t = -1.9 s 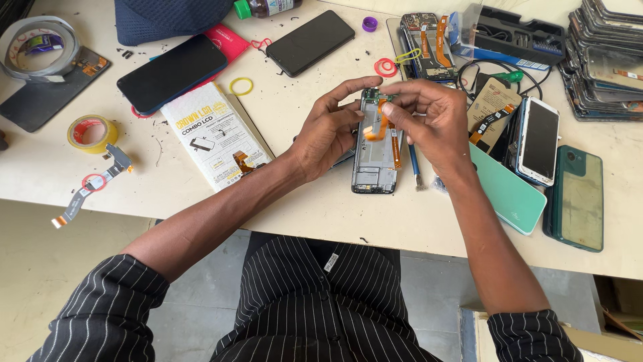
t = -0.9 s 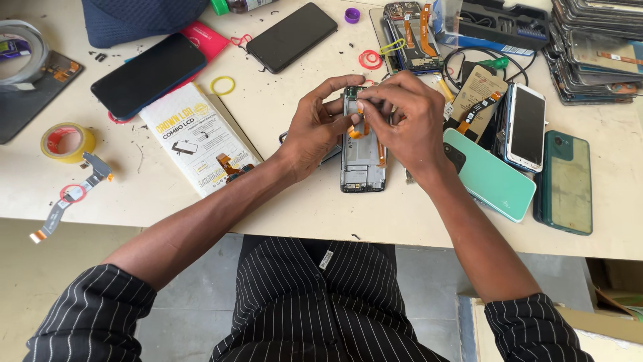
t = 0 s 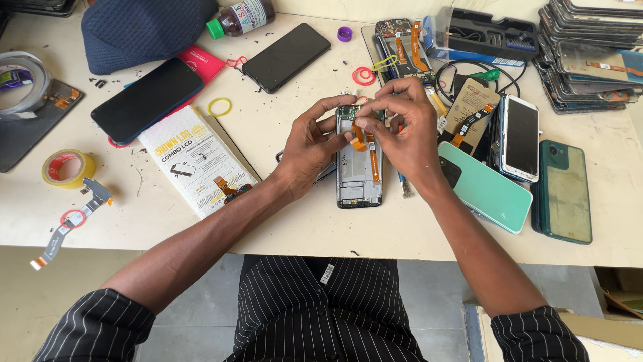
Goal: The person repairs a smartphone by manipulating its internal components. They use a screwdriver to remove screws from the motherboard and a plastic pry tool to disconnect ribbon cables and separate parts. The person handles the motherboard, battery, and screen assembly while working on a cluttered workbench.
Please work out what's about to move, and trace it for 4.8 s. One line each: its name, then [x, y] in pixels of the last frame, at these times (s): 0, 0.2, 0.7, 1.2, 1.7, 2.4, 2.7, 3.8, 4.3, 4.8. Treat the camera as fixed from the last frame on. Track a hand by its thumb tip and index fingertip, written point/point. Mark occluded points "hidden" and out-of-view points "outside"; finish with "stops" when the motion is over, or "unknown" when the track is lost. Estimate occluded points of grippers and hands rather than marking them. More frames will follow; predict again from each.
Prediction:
left hand: [353, 137]/[356, 99] [354, 137]/[356, 99] [355, 136]/[359, 95] [355, 137]/[357, 98] [355, 140]/[357, 97] [351, 138]/[355, 100] [353, 142]/[359, 104] [342, 116]/[356, 100] [338, 117]/[351, 97] [335, 117]/[349, 110]
right hand: [357, 124]/[362, 113] [357, 127]/[360, 114] [349, 127]/[353, 114] [352, 123]/[354, 115] [354, 124]/[355, 111] [353, 125]/[345, 118] [360, 128]/[348, 128] [353, 128]/[354, 109] [353, 130]/[355, 101] [350, 131]/[354, 102]

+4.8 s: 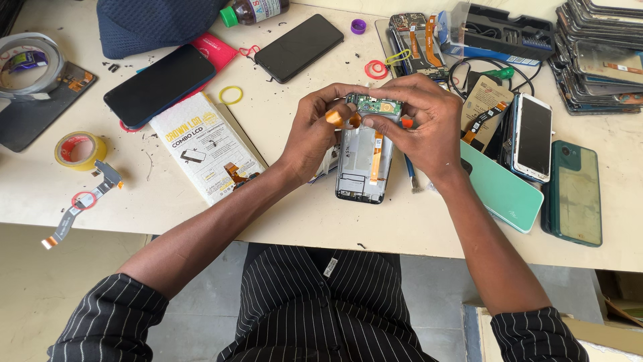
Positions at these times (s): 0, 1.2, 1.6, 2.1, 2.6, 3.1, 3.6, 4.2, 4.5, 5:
opened phone frame with orange flex cables: [368, 150] [367, 148] [363, 148] [360, 151] [368, 149] [380, 131] [353, 87] [343, 96] [340, 101] [342, 102]
left hand: [350, 107]/[365, 102] [351, 123]/[353, 89] [346, 120]/[355, 106] [352, 118]/[360, 111] [371, 133]/[374, 107] [371, 131]/[370, 105] [282, 50]/[333, 58] [363, 125]/[341, 71] [361, 117]/[343, 75] [360, 121]/[342, 77]
right hand: [366, 123]/[371, 93] [370, 117]/[372, 91] [366, 116]/[370, 90] [367, 118]/[373, 94] [370, 114]/[374, 92] [396, 99]/[406, 78] [393, 95]/[396, 93] [362, 127]/[363, 119] [359, 135]/[358, 121] [361, 138]/[359, 122]

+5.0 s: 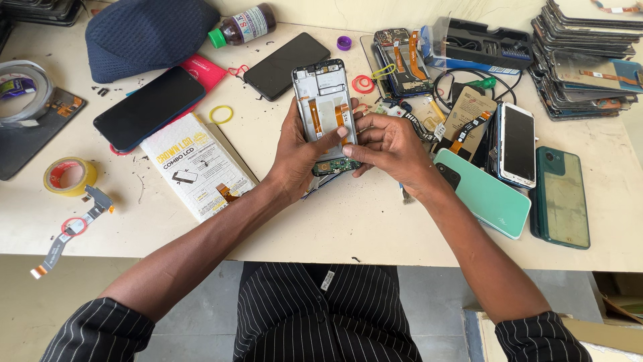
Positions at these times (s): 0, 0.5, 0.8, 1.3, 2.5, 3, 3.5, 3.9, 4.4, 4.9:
opened phone frame with orange flex cables: [327, 118] [326, 120] [326, 122] [310, 113] [305, 118] [306, 118] [315, 121] [323, 133] stops
left hand: [345, 136]/[326, 94] [345, 128]/[328, 93] [341, 126]/[328, 95] [325, 111]/[309, 84] [318, 110]/[306, 92] [318, 111]/[309, 92] [330, 116]/[320, 97] [336, 124]/[331, 116] [338, 123]/[335, 119] [335, 121]/[340, 123]
right hand: [346, 151]/[344, 136] [356, 137]/[340, 137] [345, 159]/[336, 141] [337, 181]/[341, 145] [337, 168]/[334, 148] [335, 176]/[332, 146] [336, 146]/[353, 123] [340, 149]/[344, 141] [338, 150]/[346, 166] [338, 145]/[337, 151]

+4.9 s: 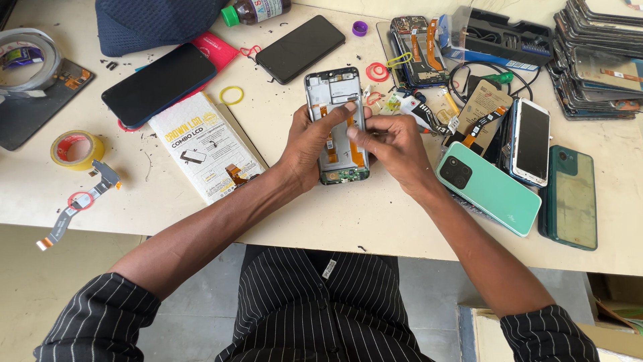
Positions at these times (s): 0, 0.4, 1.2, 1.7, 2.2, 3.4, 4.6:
opened phone frame with orange flex cables: [338, 126] [340, 126] [333, 126] [341, 125] [335, 127] [333, 128] [325, 119]
left hand: [352, 110]/[356, 112] [355, 109]/[360, 104] [347, 107]/[351, 105] [352, 120]/[338, 97] [346, 112]/[351, 107] [344, 109]/[338, 99] [336, 98]/[332, 90]
right hand: [354, 135]/[352, 141] [353, 128]/[353, 136] [350, 156]/[343, 129] [356, 135]/[351, 130] [349, 141]/[347, 136] [356, 161]/[345, 125] [351, 163]/[336, 114]

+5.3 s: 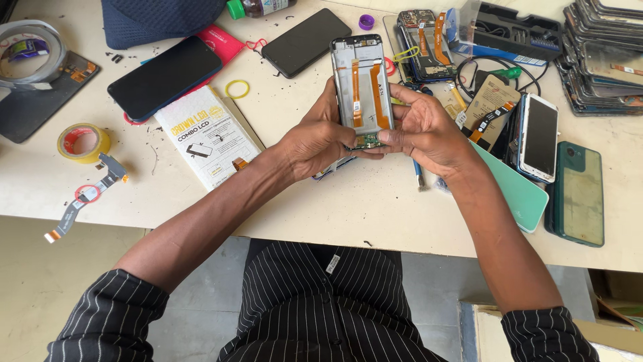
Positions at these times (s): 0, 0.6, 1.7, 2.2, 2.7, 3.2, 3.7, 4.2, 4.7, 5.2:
opened phone frame with orange flex cables: [363, 94] [360, 115] [352, 217] [357, 197] [354, 222] [358, 197] [360, 178] [364, 177] [369, 174] [375, 184]
thin black antenna wire: hidden hidden hidden hidden [352, 120] [360, 104] [373, 163] [370, 165] [357, 160] [347, 159]
left hand: [351, 145]/[349, 66] [291, 45]/[367, 56] [396, 210]/[419, 211] [376, 119]/[418, 177] [403, 212]/[416, 227] [383, 124]/[418, 172] [360, 102]/[404, 133] [341, 94]/[396, 120] [343, 85]/[390, 107] [357, 104]/[409, 114]
right hand: [381, 137]/[372, 89] [397, 157]/[372, 109] [364, 124]/[351, 115] [378, 116]/[370, 113] [367, 117]/[366, 113] [393, 93]/[392, 88] [404, 125]/[401, 117] [393, 141]/[390, 122] [397, 136]/[395, 122] [385, 138]/[377, 127]

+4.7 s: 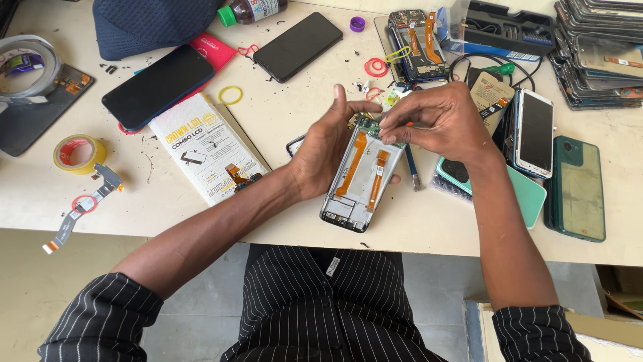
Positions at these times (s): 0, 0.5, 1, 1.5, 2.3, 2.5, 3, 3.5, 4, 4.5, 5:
thin black antenna wire: [352, 161] [342, 160] [338, 160] [336, 162] [339, 161] [338, 161] [340, 159] [334, 159] [329, 159] [329, 156] [331, 166]
left hand: [334, 87]/[383, 107] [347, 105]/[401, 113] [352, 114]/[403, 130] [355, 118]/[398, 117] [352, 118]/[398, 116] [347, 111]/[400, 114] [344, 104]/[399, 109] [346, 108]/[402, 126] [352, 110]/[402, 120] [346, 106]/[398, 112] [354, 116]/[400, 119]
right hand: [390, 135]/[388, 122] [378, 138]/[370, 127] [375, 138]/[373, 121] [376, 134]/[376, 127] [384, 133]/[379, 124] [386, 132]/[380, 122] [387, 128]/[382, 116] [374, 133]/[371, 117] [375, 130]/[372, 124] [377, 130]/[374, 118] [374, 135]/[369, 123]

